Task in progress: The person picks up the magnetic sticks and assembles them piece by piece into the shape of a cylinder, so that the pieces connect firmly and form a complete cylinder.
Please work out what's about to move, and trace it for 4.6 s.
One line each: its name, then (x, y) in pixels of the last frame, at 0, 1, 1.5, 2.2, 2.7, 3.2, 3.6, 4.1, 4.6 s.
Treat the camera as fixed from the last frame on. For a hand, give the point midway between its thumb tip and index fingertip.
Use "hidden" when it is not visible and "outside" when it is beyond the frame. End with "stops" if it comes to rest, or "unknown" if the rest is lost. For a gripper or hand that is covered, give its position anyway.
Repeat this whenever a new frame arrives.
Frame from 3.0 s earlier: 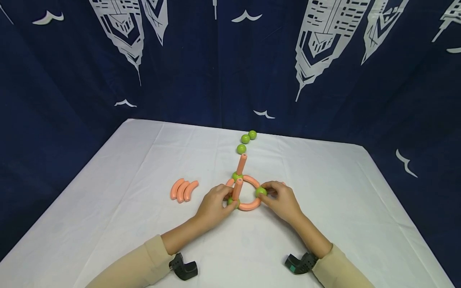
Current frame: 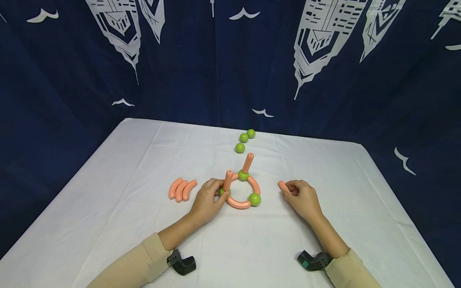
straight pink magnetic stick: (287, 193) (283, 189) (273, 189) (261, 187) stops
right hand: (289, 188) (286, 187) (278, 185) (269, 185) (264, 185) (262, 190) (262, 191) (262, 191) (262, 197)

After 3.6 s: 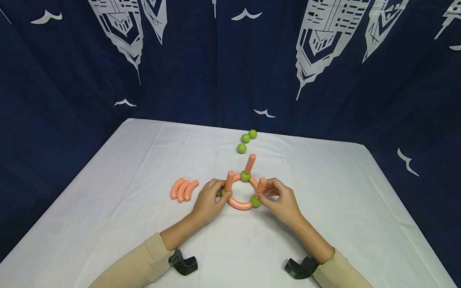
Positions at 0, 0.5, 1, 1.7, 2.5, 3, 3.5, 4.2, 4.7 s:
pink and green magnetic ring assembly: (243, 191) (242, 191) (243, 190) (239, 187) (235, 186) stops
straight pink magnetic stick: (260, 188) (261, 188) (261, 185) (258, 172) (247, 165) stops
left hand: (236, 190) (235, 190) (236, 192) (242, 200) stops
right hand: (264, 191) (263, 192) (264, 197) (264, 186) (259, 180) (259, 162) (253, 152) (246, 149) (254, 152)

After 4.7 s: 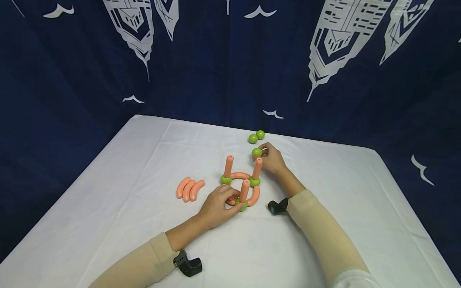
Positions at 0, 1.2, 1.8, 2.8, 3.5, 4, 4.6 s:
green magnetic ball: (257, 153) (273, 157) (263, 167) (249, 177) stops
right hand: (261, 153) (275, 157) (266, 167) (252, 179) (254, 178) (269, 168) (266, 176)

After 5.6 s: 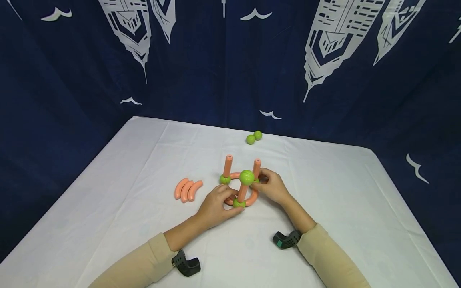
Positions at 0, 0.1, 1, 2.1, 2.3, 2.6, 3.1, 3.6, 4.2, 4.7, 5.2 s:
straight pink magnetic stick: (256, 169) (257, 170) (264, 175) (253, 188) stops
green magnetic ball: (246, 178) (247, 178) (241, 165) (230, 161) stops
green magnetic ball: (258, 136) (258, 136) (258, 136) (258, 136) (258, 136) (258, 136) (258, 136) (258, 136) (257, 135) (260, 140) (266, 145)
left hand: (246, 204) (246, 203) (237, 190) (230, 184) stops
right hand: (256, 179) (257, 180) (264, 187) (258, 200) (260, 199) (265, 184) (265, 158) (265, 142) (261, 137) (264, 141) (268, 144)

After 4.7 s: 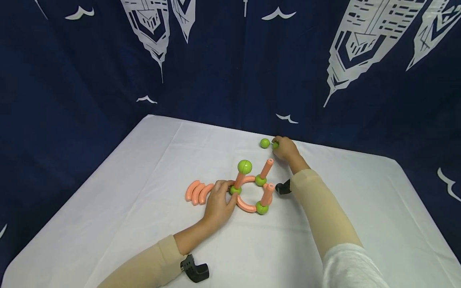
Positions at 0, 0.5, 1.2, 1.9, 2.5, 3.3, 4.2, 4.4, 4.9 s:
green magnetic ball: (276, 145) (283, 150) (287, 162) (289, 172) (286, 179) (278, 183) (277, 182) (276, 182) (275, 190)
left hand: (241, 188) (241, 188) (242, 189) (243, 187) (245, 183) (245, 184) (245, 184) (246, 184) (251, 183)
right hand: (279, 145) (284, 149) (288, 160) (287, 170) (286, 177) (278, 183) (267, 205) (268, 206) (266, 213)

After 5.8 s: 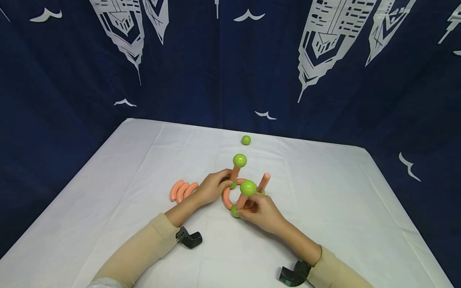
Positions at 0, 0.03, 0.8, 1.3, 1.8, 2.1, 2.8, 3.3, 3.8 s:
curved pink magnetic stick: (189, 190) (189, 190) (189, 190) (189, 190) (191, 190) (192, 190) (194, 190) (197, 189) (204, 186)
left hand: (240, 178) (240, 178) (242, 177) (240, 176) (213, 180) (203, 184) (203, 190) (204, 190) (212, 184)

